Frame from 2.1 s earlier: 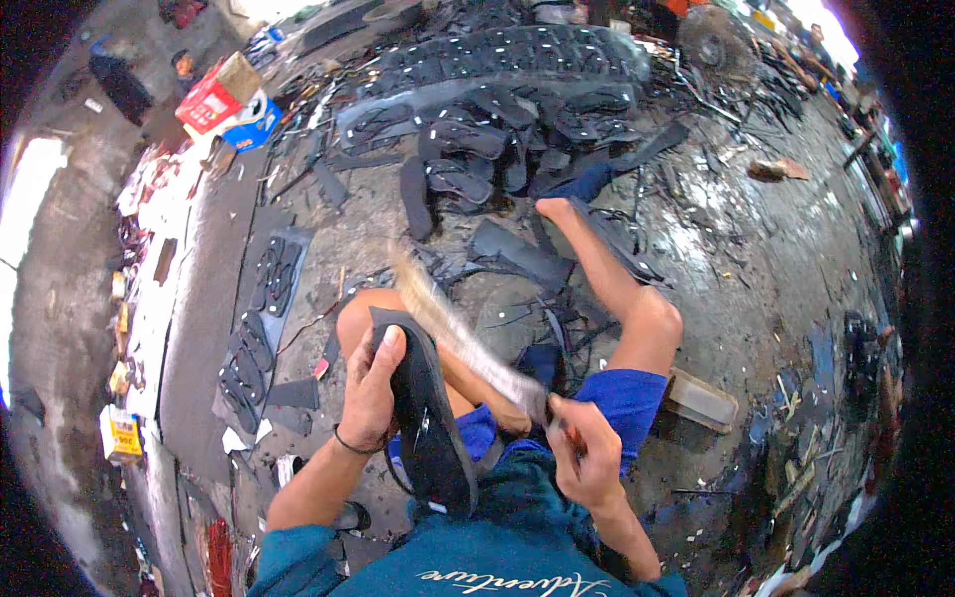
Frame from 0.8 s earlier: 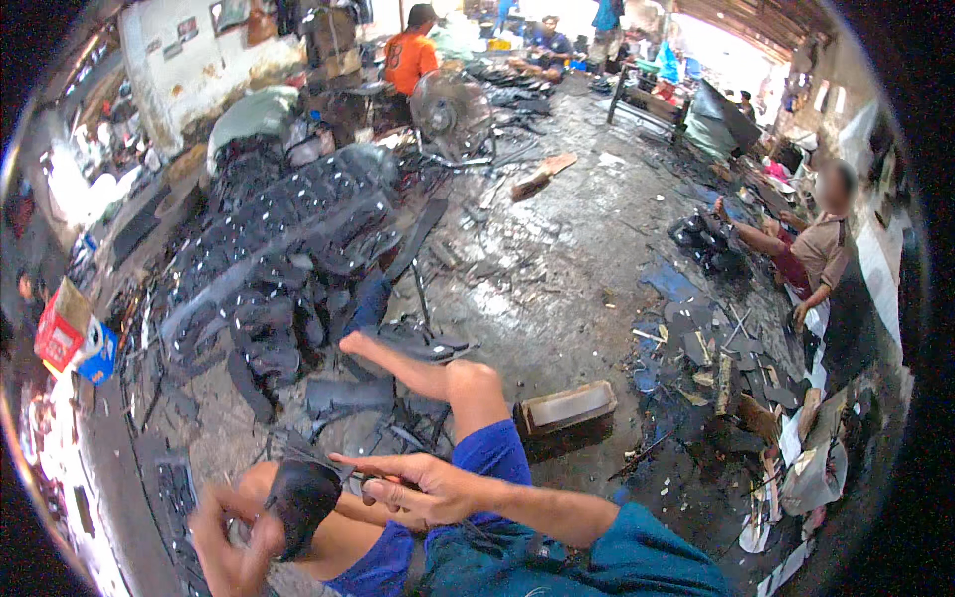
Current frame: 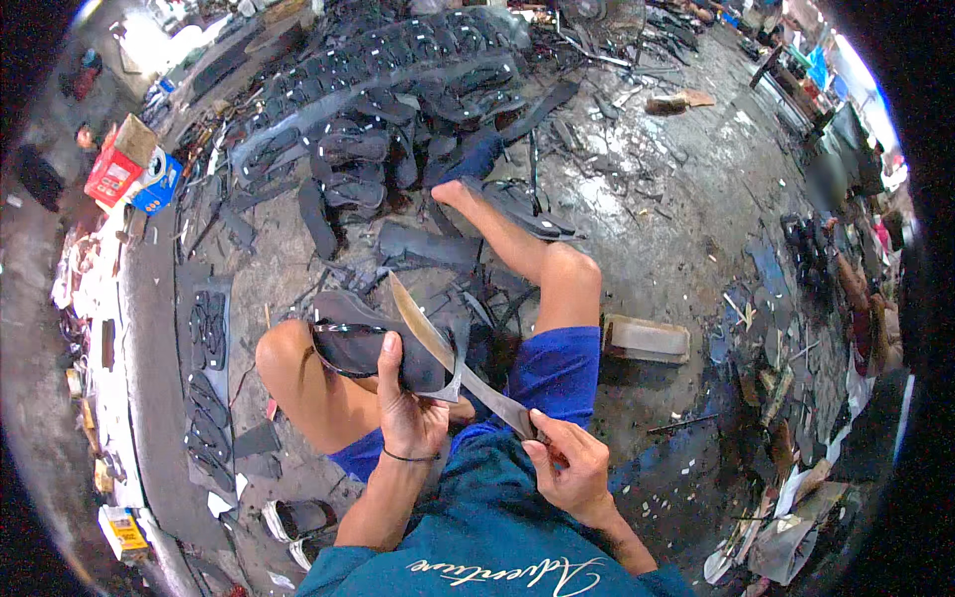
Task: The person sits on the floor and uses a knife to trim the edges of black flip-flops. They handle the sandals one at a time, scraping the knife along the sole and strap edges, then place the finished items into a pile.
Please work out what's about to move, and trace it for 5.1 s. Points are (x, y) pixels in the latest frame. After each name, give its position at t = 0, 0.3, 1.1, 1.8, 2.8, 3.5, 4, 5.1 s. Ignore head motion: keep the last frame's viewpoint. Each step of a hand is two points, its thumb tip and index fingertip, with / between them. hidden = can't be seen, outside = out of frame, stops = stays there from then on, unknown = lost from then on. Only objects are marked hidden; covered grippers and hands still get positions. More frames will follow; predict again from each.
long curved knife: (466, 373) (471, 408) (576, 309) (512, 281) (485, 237) (459, 245) (423, 225) (680, 350)
black flip-flop: (380, 346) (386, 368) (366, 224) (361, 125) stops
black flip-flop: (515, 201) (515, 201) (515, 201) (467, 207) (465, 221) (447, 233) (362, 289) (405, 396)
black flip-flop: (537, 225) (537, 225) (537, 225) (520, 214) (514, 224) (501, 222) (465, 305) (465, 305)
left hand: (391, 340)/(408, 327) (406, 380)/(429, 374) (481, 205)/(497, 245) (470, 221)/(466, 229) (460, 239)/(463, 243) (444, 241)/(453, 243) (372, 384)/(340, 345) (361, 360)/(366, 345)
right hand: (529, 443)/(539, 414) (522, 457)/(527, 431) (556, 372)/(571, 347) (507, 342)/(518, 333) (485, 278)/(493, 284) (432, 258)/(446, 260) (426, 260)/(426, 267) (665, 366)/(678, 351)

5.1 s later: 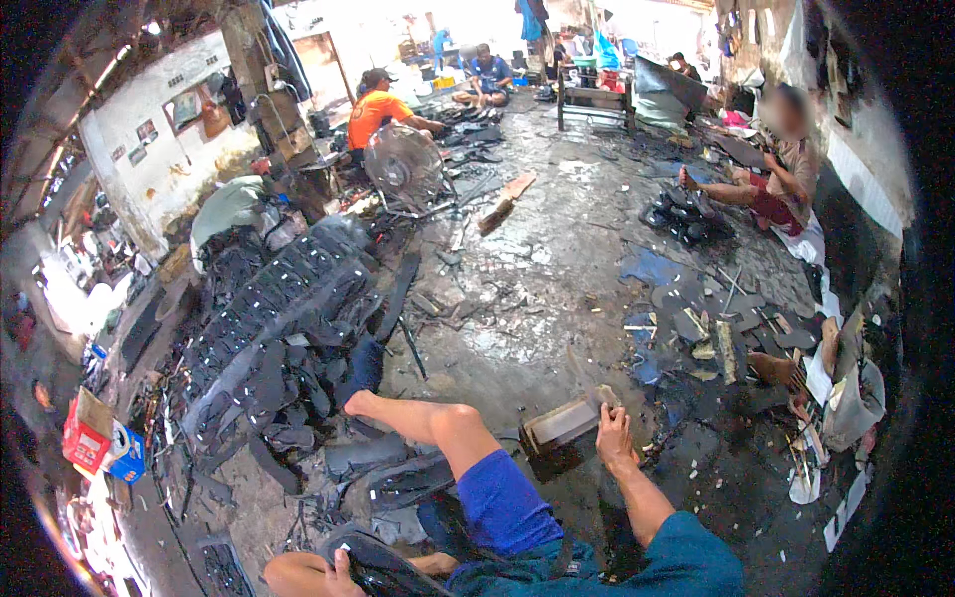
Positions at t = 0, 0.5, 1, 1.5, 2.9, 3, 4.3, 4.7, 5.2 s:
long curved knife: (609, 403) (606, 403) (496, 472) (413, 583) (341, 588) (331, 582) (436, 550) (427, 569) (403, 579)
black flip-flop: (385, 567) (386, 578) (336, 571) (351, 593) outside outside (335, 538) (355, 560) (352, 573)
left hand: (344, 556)/(344, 545) (333, 559)/(340, 552) (284, 542)/(288, 531) (313, 569)/(319, 558) outside/(435, 595) outside/(429, 591) (341, 548)/(351, 539) (379, 583)/(389, 571) (364, 596)/(381, 582)
right hand: (605, 424)/(608, 405) (599, 432)/(607, 411) (518, 510)/(510, 493) (477, 589)/(462, 573) (431, 588)/(404, 562) (421, 587)/(391, 555) (510, 566)/(502, 548) (480, 580)/(476, 565) (461, 586)/(453, 572)

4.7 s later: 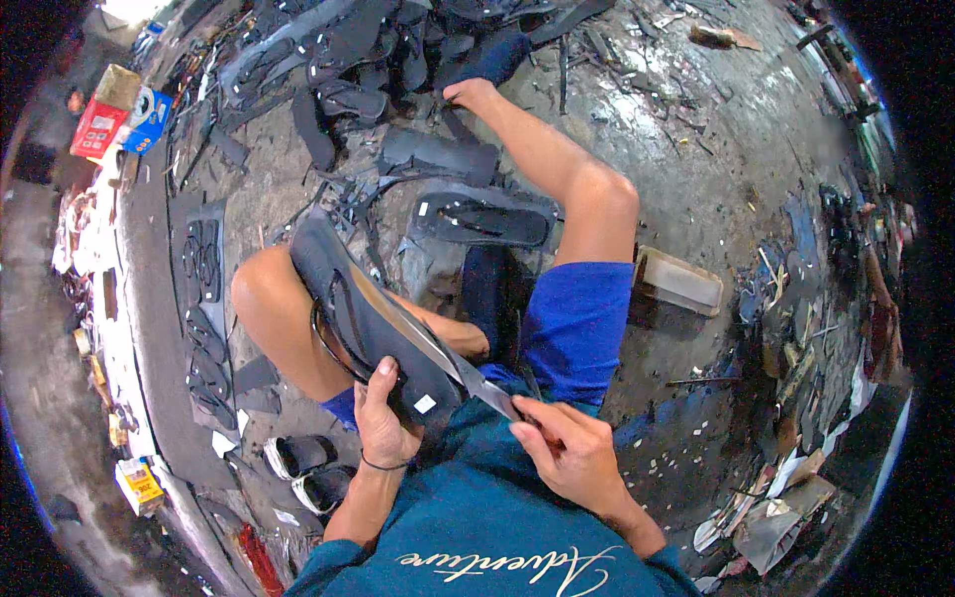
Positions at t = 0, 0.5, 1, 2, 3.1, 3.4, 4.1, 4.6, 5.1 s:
long curved knife: (460, 370) (420, 369) (418, 352) (383, 280) (384, 374) (347, 396) (442, 270) (476, 390) (441, 280)
black flip-flop: (373, 321) (374, 339) (393, 332) (378, 372) (417, 436) (428, 411) (383, 270) (371, 317) (276, 111)
left hand: (384, 359)/(404, 341) (353, 369)/(385, 352) (366, 369)/(396, 361) (290, 307)/(302, 287) (417, 414)/(428, 374) (467, 445)/(465, 377) (371, 275)/(425, 259) (390, 335)/(421, 329) (203, 175)/(255, 116)
right hand: (518, 428)/(525, 403) (492, 424)/(493, 396) (489, 403)/(488, 376) (482, 347)/(477, 307) (524, 421)/(527, 376) (510, 409)/(475, 370) (523, 377)/(530, 325) (542, 448)/(553, 421) (459, 245)/(474, 233)

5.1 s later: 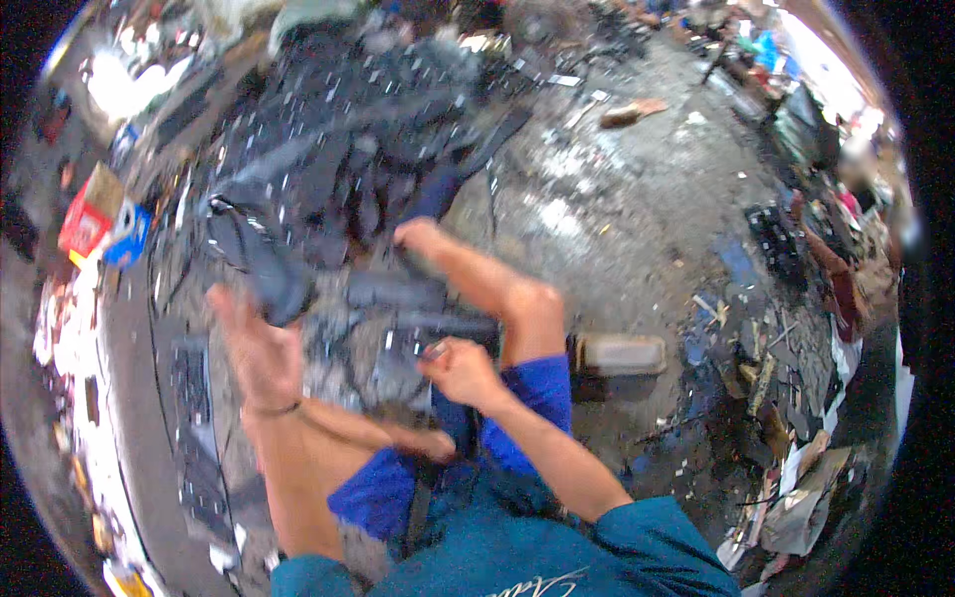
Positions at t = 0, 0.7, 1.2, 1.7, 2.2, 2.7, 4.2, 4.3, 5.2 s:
long curved knife: (409, 397) (355, 272) (609, 291) (553, 310) (521, 335) (507, 413) (368, 334) (383, 335) (412, 345)
black flip-flop: (258, 261) (269, 257) stops
black flip-flop: (440, 340) (352, 333) (463, 338) (381, 448) (422, 482) (367, 467) (328, 426) (339, 417) (355, 405)
left hand: (230, 324)/(257, 278) (397, 396)/(381, 372) (347, 385)/(315, 330) (308, 404)/(307, 387) (395, 430)/(392, 423) (312, 422)/(313, 404) (421, 536)/(429, 493) (364, 435)/(402, 431) (382, 430)/(396, 414)
right hand: (420, 369)/(431, 357) (374, 334)/(389, 327) (554, 332)/(563, 328) (529, 354)/(512, 383) (450, 418)/(448, 440) (502, 425)/(498, 404) (436, 410)/(418, 368) (456, 418)/(439, 377) (442, 431)/(432, 416)

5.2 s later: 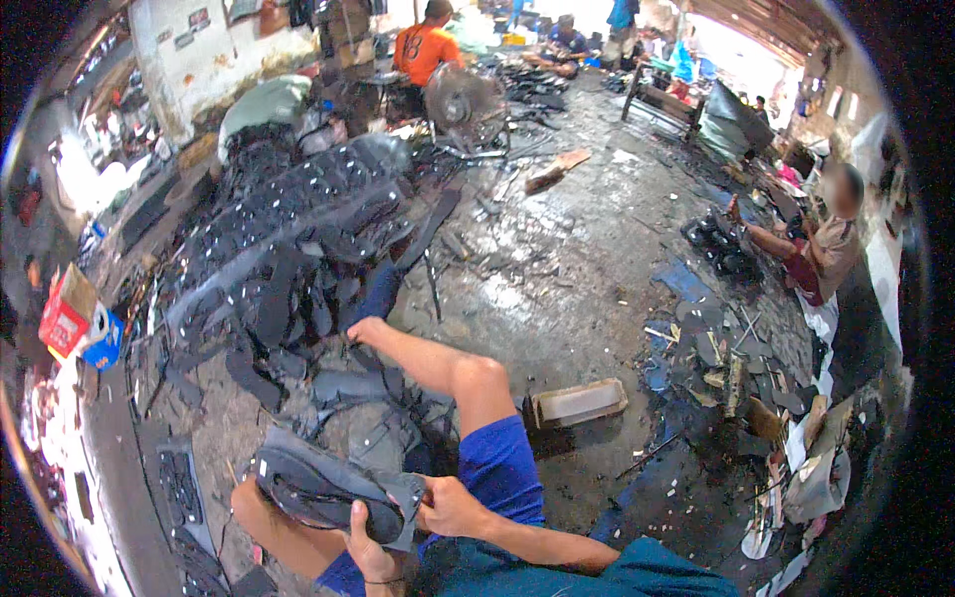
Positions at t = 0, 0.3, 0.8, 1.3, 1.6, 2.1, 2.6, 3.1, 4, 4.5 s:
long curved knife: (365, 430) (373, 431) (405, 501) (396, 533) (351, 517) (299, 385) (348, 429) (394, 549) (446, 389) (412, 487)
black flip-flop: (328, 490) (320, 466) (306, 477) (324, 505) (323, 504) (341, 522) (329, 539) (363, 566) (263, 399) (324, 472)
left hand: (354, 507)/(366, 493) (359, 496)/(367, 485) (307, 482)/(326, 468) (330, 519)/(350, 511) (325, 522)/(357, 519) (354, 536)/(374, 518) (248, 487)/(255, 479) (281, 518)/(293, 519) (283, 477)/(282, 466) (329, 470)/(341, 462)
right hand: (409, 502)/(399, 491) (387, 502)/(390, 495) (476, 530)/(470, 512) (459, 549)/(455, 533) (409, 533)/(403, 517) (317, 414)/(321, 419) (410, 476)/(401, 451) (464, 560)/(452, 541) (471, 438)/(462, 422) (466, 526)/(466, 506)

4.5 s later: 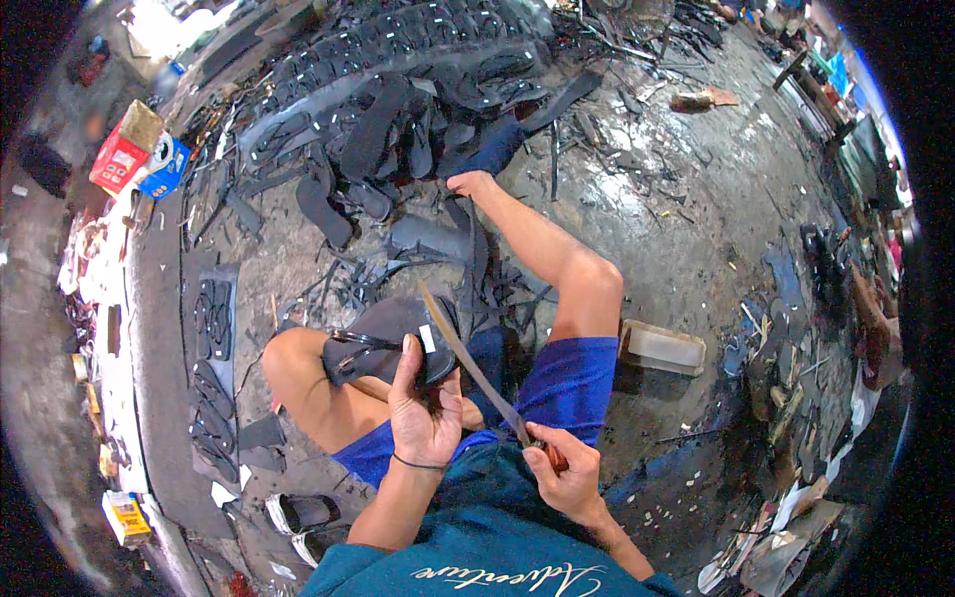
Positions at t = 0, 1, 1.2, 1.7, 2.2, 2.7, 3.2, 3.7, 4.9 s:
long curved knife: (485, 385) (483, 414) (481, 440) (418, 401) (418, 432) (358, 332) (413, 361) (451, 123) (640, 435)
black flip-flop: (391, 343) (378, 382) (382, 399) (391, 423) (385, 421) (392, 426) (421, 411) (447, 140) (479, 93)
left hand: (398, 343)/(416, 336) (393, 406)/(413, 397) (411, 430)/(421, 412) (430, 478)/(428, 442) (400, 463)/(411, 448) (400, 467)/(413, 457) (443, 462)/(418, 440) (371, 393)/(336, 344) (331, 413)/(325, 406)
right hand: (526, 451)/(534, 427) (543, 468)/(549, 445) (546, 485)/(550, 464) (466, 439)/(469, 420) (481, 472)/(482, 452) (401, 365)/(406, 351) (402, 376)/(430, 375) (466, 206)/(479, 220) (696, 323)/(722, 310)

